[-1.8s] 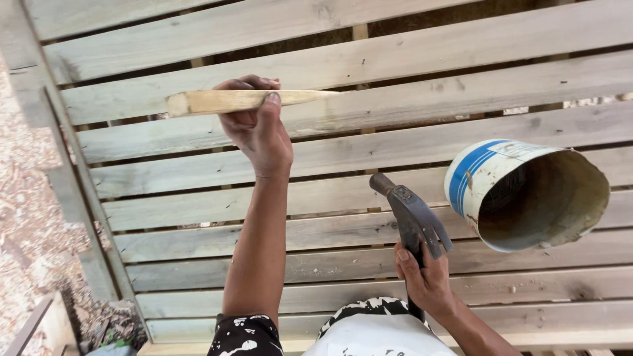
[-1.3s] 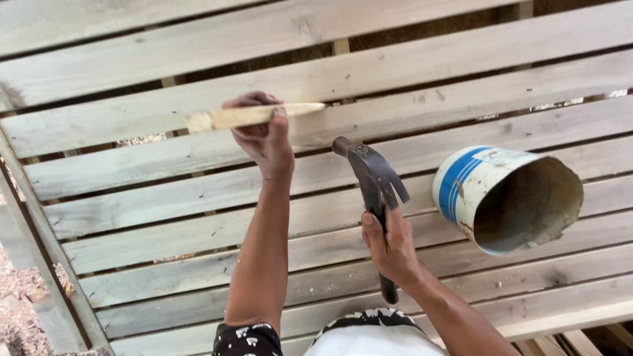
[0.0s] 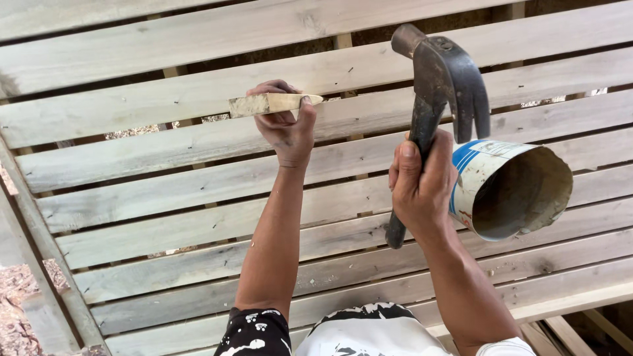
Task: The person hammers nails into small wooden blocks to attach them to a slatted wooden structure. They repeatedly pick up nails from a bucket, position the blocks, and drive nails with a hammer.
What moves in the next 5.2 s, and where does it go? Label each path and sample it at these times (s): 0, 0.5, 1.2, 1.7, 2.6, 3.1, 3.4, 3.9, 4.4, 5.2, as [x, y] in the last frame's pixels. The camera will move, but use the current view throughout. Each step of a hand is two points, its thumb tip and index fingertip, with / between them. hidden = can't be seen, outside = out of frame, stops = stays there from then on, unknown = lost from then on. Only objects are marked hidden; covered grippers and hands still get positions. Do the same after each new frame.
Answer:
black claw hammer: [430, 109] [440, 101] [412, 110] [412, 249] [530, 301] [572, 261] [568, 261] [568, 259] [566, 254] [628, 217]
tapered wooden block: [272, 103] [271, 103] [272, 97] [273, 87] [318, 287] [326, 282] stops
left hand: [308, 102]/[281, 91] [307, 102]/[280, 92] [309, 101]/[279, 95] [304, 96]/[278, 85] [365, 295]/[358, 265] [526, 245]/[525, 240] [458, 165]/[453, 161] [455, 177]/[453, 173] [451, 175]/[446, 175] [556, 94]/[563, 90]
right hand: [406, 150]/[411, 152] [399, 132]/[403, 127] [379, 121]/[389, 116] [407, 273]/[416, 259] [526, 322]/[538, 322] [571, 281]/[582, 274] [569, 281]/[578, 275] [566, 280]/[577, 280] [567, 279]/[573, 276] [618, 231]/[608, 228]

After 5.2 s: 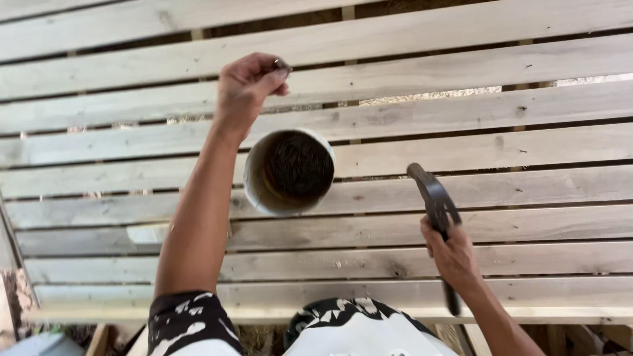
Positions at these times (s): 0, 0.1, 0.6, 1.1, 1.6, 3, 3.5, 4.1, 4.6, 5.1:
black claw hammer: [439, 218] [434, 203] [414, 156] [417, 79] [374, 58] [449, 232] [439, 232] stops
tapered wooden block: [158, 233] [158, 233] [158, 233] [158, 233] [158, 233] [183, 232] [113, 185] [255, 58] [264, 64] [280, 67]
small metal nail: [282, 65] [306, 52] [349, 32] [350, 33] [348, 34] hidden [347, 39] stops
left hand: [286, 76]/[290, 73] [309, 55]/[312, 52] [348, 39]/[350, 34] [348, 37]/[352, 35] [347, 36]/[351, 32] [194, 241]/[189, 214] [136, 189]/[91, 177] [243, 61]/[202, 44] [242, 70]/[236, 70] [273, 75]/[246, 63]
right hand: [426, 230]/[422, 227] [422, 210]/[419, 204] [400, 164]/[399, 160] [402, 104]/[401, 99] [366, 69]/[376, 70] [441, 247]/[456, 246] [435, 250]/[450, 243] [436, 249]/[450, 242] stops

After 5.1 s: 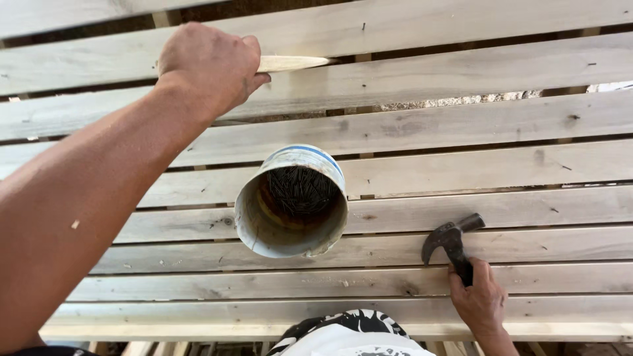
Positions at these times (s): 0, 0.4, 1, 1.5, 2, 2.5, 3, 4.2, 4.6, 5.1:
black claw hammer: [456, 253] [461, 248] [358, 88] [362, 96] [422, 77] [393, 63] [435, 68] [463, 312] [509, 309] [549, 284]
tapered wooden block: [272, 64] [265, 62] [263, 53] [263, 67] [264, 63] [271, 67] [267, 64] [63, 22] [286, 312] [331, 253]
left hand: [264, 80]/[227, 63] [261, 79]/[213, 67] [262, 84]/[217, 68] [259, 87]/[217, 73] [259, 83]/[221, 70] [254, 81]/[217, 73] [259, 83]/[220, 75] [20, 131]/outside [261, 331]/[236, 323] [321, 286]/[301, 273]
right hand: [452, 266]/[468, 259] [452, 256]/[464, 246] [355, 100]/[356, 115] [349, 103]/[358, 116] [407, 92]/[418, 100] [384, 76]/[403, 78] [399, 81]/[410, 68] [446, 323]/[458, 327] [496, 327]/[516, 331] [545, 309]/[562, 304]

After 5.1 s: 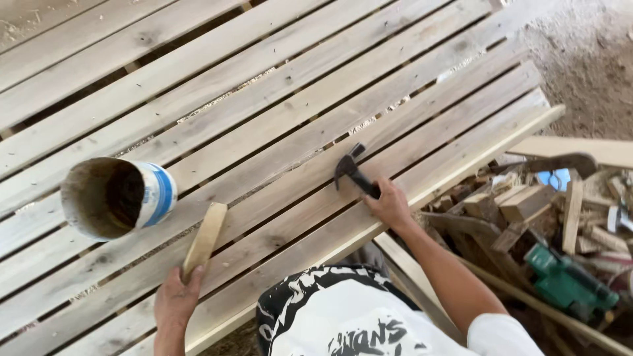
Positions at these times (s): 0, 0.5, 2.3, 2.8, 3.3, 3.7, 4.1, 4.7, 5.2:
black claw hammer: [357, 176] [368, 178] hidden hidden [382, 199] [384, 192] [380, 175] outside [282, 3]
small metal nail: hidden hidden [251, 94] [250, 99] [244, 89] [245, 26] [246, 9] [252, 13] [251, 12]
left hand: [199, 269]/[183, 270] [119, 208]/[117, 205] [248, 90]/[246, 93] [251, 96]/[246, 94] [243, 87]/[240, 83] [242, 25]/[241, 17] [245, 8]/[246, 2] [249, 9]/[250, 3] [250, 9]/[251, 3]
right hand: [366, 194]/[376, 185] [381, 206]/[393, 201] unknown

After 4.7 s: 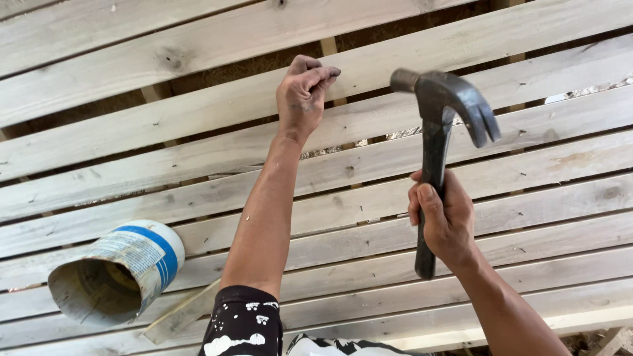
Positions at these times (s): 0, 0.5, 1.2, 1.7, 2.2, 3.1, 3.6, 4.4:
black claw hammer: [435, 143] [382, 122] [393, 123] [431, 203] [434, 255] [426, 256] [424, 249] [426, 189]
tapered wooden block: [185, 312] [185, 312] [185, 312] [185, 312] [185, 312] [270, 233] [224, 124] [227, 114]
left hand: [333, 74]/[337, 67] [335, 75]/[339, 69] [331, 84]/[337, 78] [324, 80]/[328, 62] [337, 285]/[341, 279] [261, 245]/[270, 228] [265, 131]/[244, 121] [252, 130]/[254, 122]
right hand: [425, 183]/[415, 176] [384, 155]/[392, 148] [382, 155]/[392, 144] [418, 229]/[430, 224] [425, 280]/[441, 280] [419, 281]/[435, 283] [421, 281]/[434, 281] [409, 234]/[409, 226]

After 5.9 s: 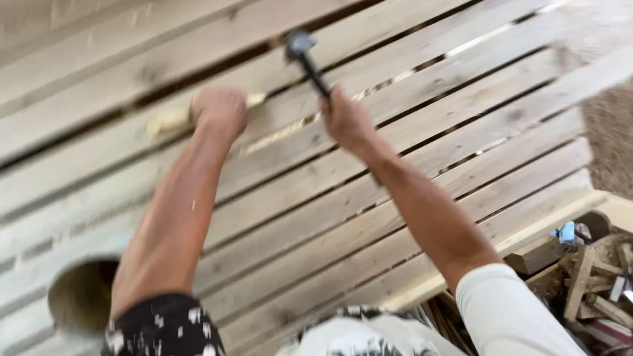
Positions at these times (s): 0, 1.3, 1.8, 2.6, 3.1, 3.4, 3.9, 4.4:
black claw hammer: [315, 77] [426, 230] [429, 235] [434, 244] [448, 224] [446, 214] [457, 233] [513, 181]
tapered wooden block: [198, 115] [286, 283] stops
small metal nail: hidden hidden hidden [116, 327] [255, 265] [354, 147] [418, 2] outside
left hand: [234, 115]/[234, 110] [167, 305]/[169, 298] [120, 265]/[125, 270] [90, 337]/[103, 336] [244, 259]/[243, 265] [354, 145]/[351, 145] outside outside
right hand: [321, 101]/[333, 102] [425, 257]/[441, 257] unknown

